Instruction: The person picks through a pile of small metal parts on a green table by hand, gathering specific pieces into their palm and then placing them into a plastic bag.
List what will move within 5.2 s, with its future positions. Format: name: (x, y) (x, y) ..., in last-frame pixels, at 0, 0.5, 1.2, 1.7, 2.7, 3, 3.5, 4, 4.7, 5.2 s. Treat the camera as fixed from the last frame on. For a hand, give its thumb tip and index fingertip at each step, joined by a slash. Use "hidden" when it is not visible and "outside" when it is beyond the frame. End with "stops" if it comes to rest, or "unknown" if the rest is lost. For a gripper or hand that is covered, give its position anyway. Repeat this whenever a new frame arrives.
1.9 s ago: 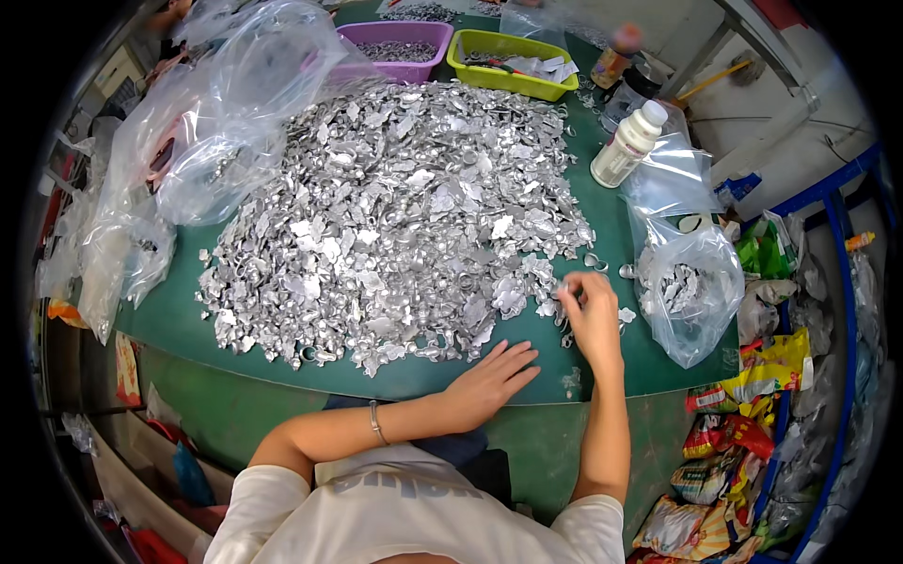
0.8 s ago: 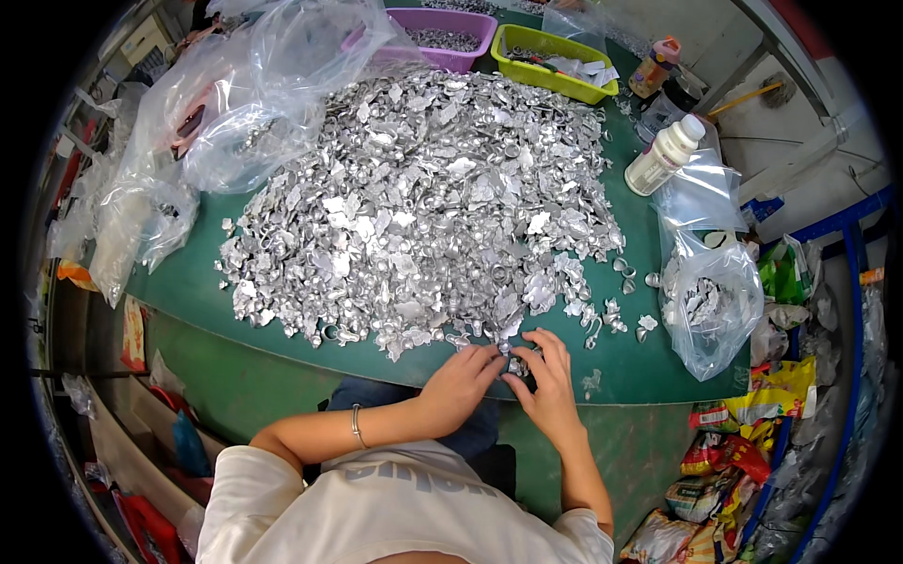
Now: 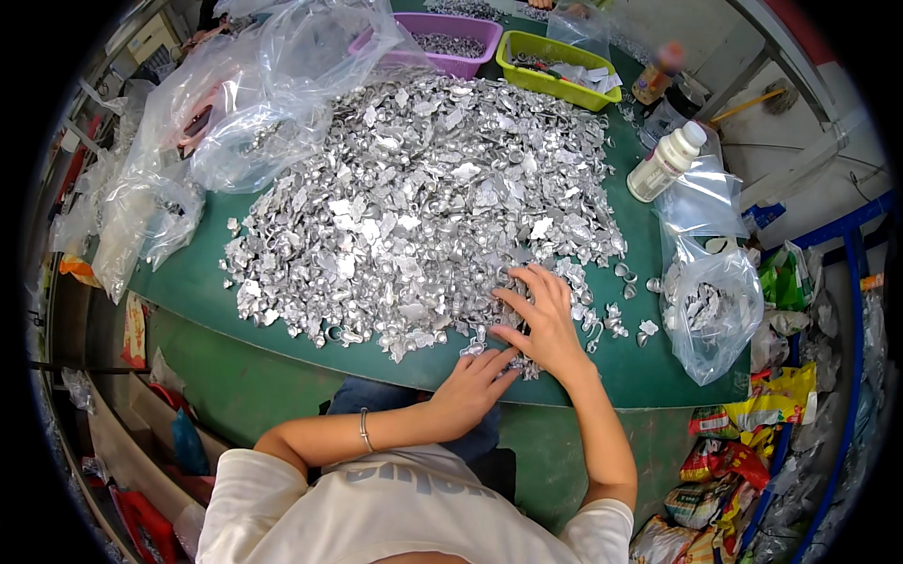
left hand: (487, 392)/(515, 368) (486, 394)/(511, 371) (489, 379)/(517, 360) (482, 380)/(512, 354) (495, 349)/(511, 335) (496, 351)/(506, 341) (503, 340)/(532, 312) (494, 344)/(523, 322) (509, 329)/(512, 310) (479, 322)/(487, 292)
right hand: (496, 329)/(499, 296) (502, 333)/(495, 290) (590, 275)/(607, 252) (575, 334)/(581, 316) (561, 356)/(560, 340) (580, 354)/(587, 338) (559, 340)/(559, 324) (607, 348)/(610, 335) (541, 330)/(543, 307) (535, 321)/(536, 303)

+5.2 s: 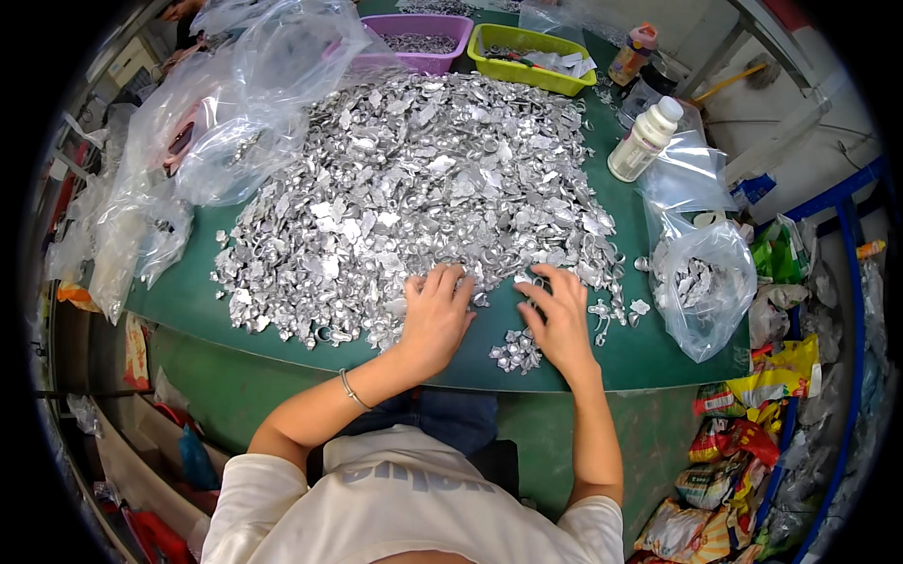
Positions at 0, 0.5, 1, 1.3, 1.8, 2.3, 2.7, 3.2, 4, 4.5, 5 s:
handful of small silver metal parts: (516, 352) (516, 352) (516, 352) (516, 352) (516, 352) (512, 348) (500, 344) (488, 377) (416, 430) (349, 415) hidden
left hand: (467, 313)/(472, 283) (465, 305)/(465, 290) (491, 350)/(499, 334) (472, 323)/(479, 293) (467, 352)/(484, 320) (467, 356)/(492, 328) (491, 423)/(508, 423) (467, 361)/(511, 372) (433, 402)/(450, 412) (366, 383)/(378, 388) (215, 147)/(230, 125)
right hand: (524, 308)/(523, 290) (497, 299)/(494, 281) (518, 313)/(518, 302) (513, 311)/(513, 301) (518, 302)/(516, 286) (525, 327)/(523, 313) (494, 365)/(489, 328) (484, 401)/(474, 373) (506, 387)/(499, 387) (504, 362)/(498, 360) (504, 357)/(499, 357)

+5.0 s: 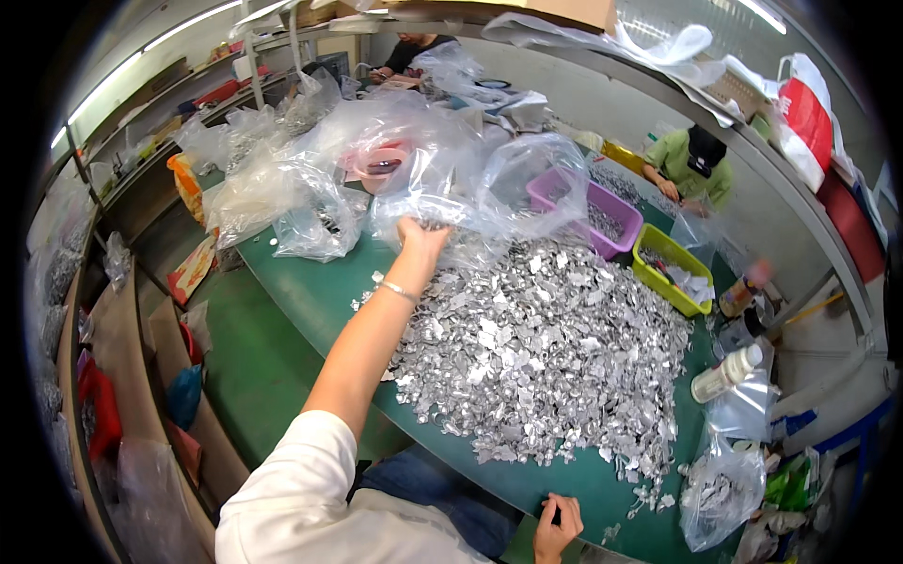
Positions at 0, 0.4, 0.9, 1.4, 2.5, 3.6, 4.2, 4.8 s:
left hand: (408, 202)/(427, 192) (476, 345)/(485, 340) (504, 464)/(526, 446) (513, 450)/(527, 440) (522, 458)/(541, 442) (481, 390)/(488, 382) (514, 454)/(524, 436) (510, 464)/(531, 451)
right hand: (553, 499)/(550, 497) (565, 490)/(573, 479) (549, 484)/(565, 464) (550, 470)/(563, 453) (543, 475)/(551, 453) (533, 453)/(544, 443) (552, 473)/(562, 460) (544, 449)/(550, 435)

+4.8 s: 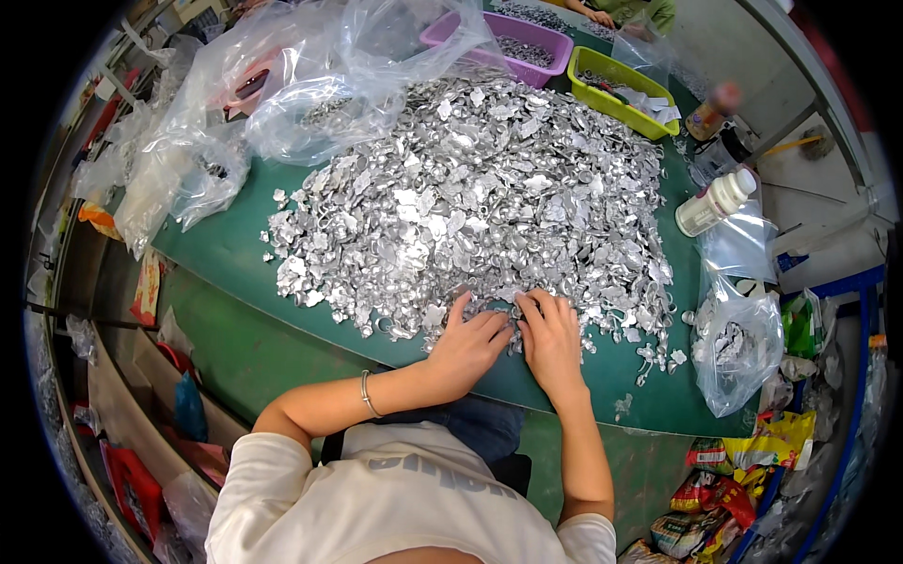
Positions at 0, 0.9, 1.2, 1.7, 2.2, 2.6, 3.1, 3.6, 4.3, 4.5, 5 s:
handful of small silver metal parts: hidden (515, 355) (519, 354) (566, 363) (555, 367) (530, 377) (492, 420) (480, 420) (470, 419) stops
left hand: (489, 350)/(508, 329) (481, 357)/(509, 340) (491, 358)/(513, 344) (535, 366)/(551, 340) (525, 441)/(535, 433) (517, 395)/(538, 410) (505, 397)/(515, 407) (496, 396)/(510, 409) (480, 397)/(495, 406) (471, 387)/(486, 396) (477, 395)/(494, 408)
right hand: (523, 323)/(524, 305) (539, 352)/(540, 332) (557, 374)/(563, 348) (565, 381)/(585, 353) (545, 385)/(562, 351) (519, 391)/(528, 369) (500, 393)/(513, 379) (506, 361)/(509, 335) (484, 377)/(489, 357) (473, 415)/(473, 397) (487, 380)/(488, 367)

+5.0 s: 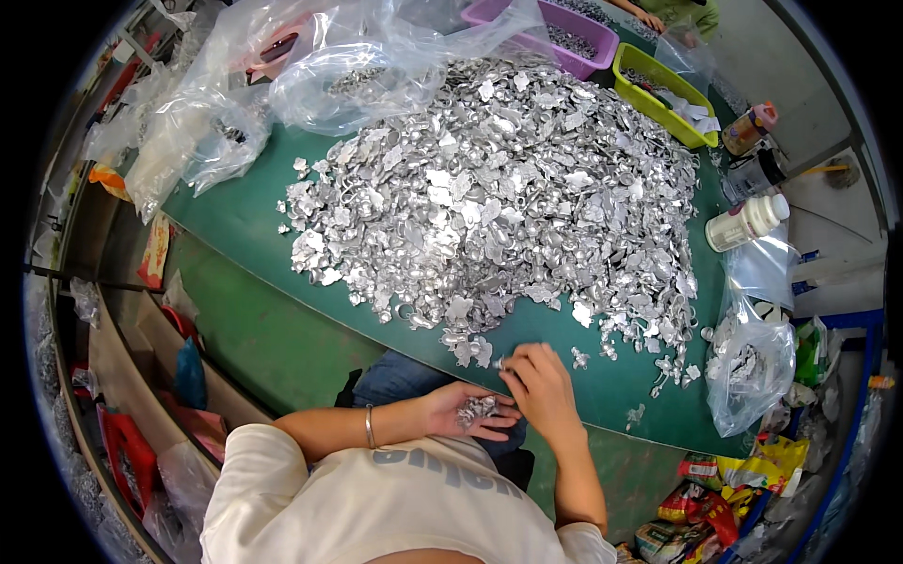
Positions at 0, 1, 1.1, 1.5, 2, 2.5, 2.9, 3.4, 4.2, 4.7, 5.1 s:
handful of small silver metal parts: (477, 410) (459, 418) (464, 418) (464, 415) (459, 420) (453, 412) (451, 412) (437, 410) (437, 392) (440, 390) (378, 370)
left hand: (491, 389)/(507, 404) (491, 409)/(499, 416) (492, 405)/(499, 415) (487, 392)/(499, 413) (482, 405)/(499, 411) (474, 388)/(488, 412) (471, 389)/(486, 407) (458, 382)/(464, 406) (445, 349)/(468, 367) (452, 370)/(466, 381) (392, 332)/(409, 340)
right hand: (505, 376)/(508, 364) (490, 353)/(486, 326) (468, 338)/(459, 312) (541, 348)/(534, 333) (525, 353)/(532, 335) (492, 346)/(498, 305) (547, 350)/(553, 324) (475, 352)/(484, 316) (444, 376)/(445, 348) (451, 414)/(441, 399) (503, 360)/(496, 354)

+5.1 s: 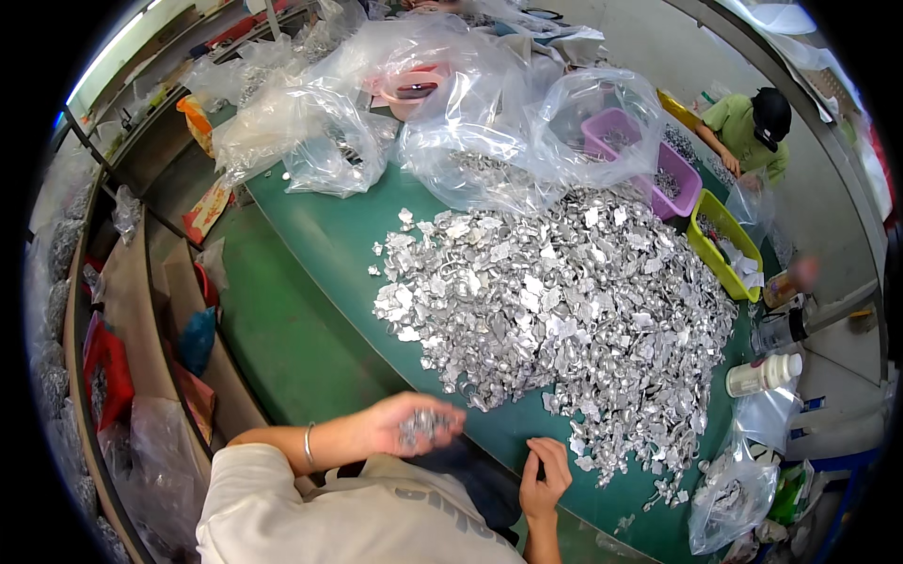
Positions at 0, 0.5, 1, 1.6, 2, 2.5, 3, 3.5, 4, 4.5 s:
handful of small silver metal parts: (422, 427) (464, 217) (488, 170) hidden hidden hidden hidden hidden hidden hidden
left hand: (446, 399)/(460, 411) (460, 193)/(480, 188) (472, 157)/(475, 151) (465, 404)/(478, 368) (462, 394)/(473, 364) (456, 389)/(474, 361) (513, 420)/(543, 404) (504, 432)/(522, 414) (497, 428)/(517, 412) (489, 428)/(528, 421)
right hand: (533, 451)/(530, 444) (543, 446)/(539, 439) (541, 445)/(537, 439) (482, 408)/(494, 382) (525, 431)/(525, 420) (529, 428)/(535, 417) (533, 443)/(545, 432) (564, 450)/(572, 438) (516, 433)/(540, 409) (525, 447)/(542, 425)

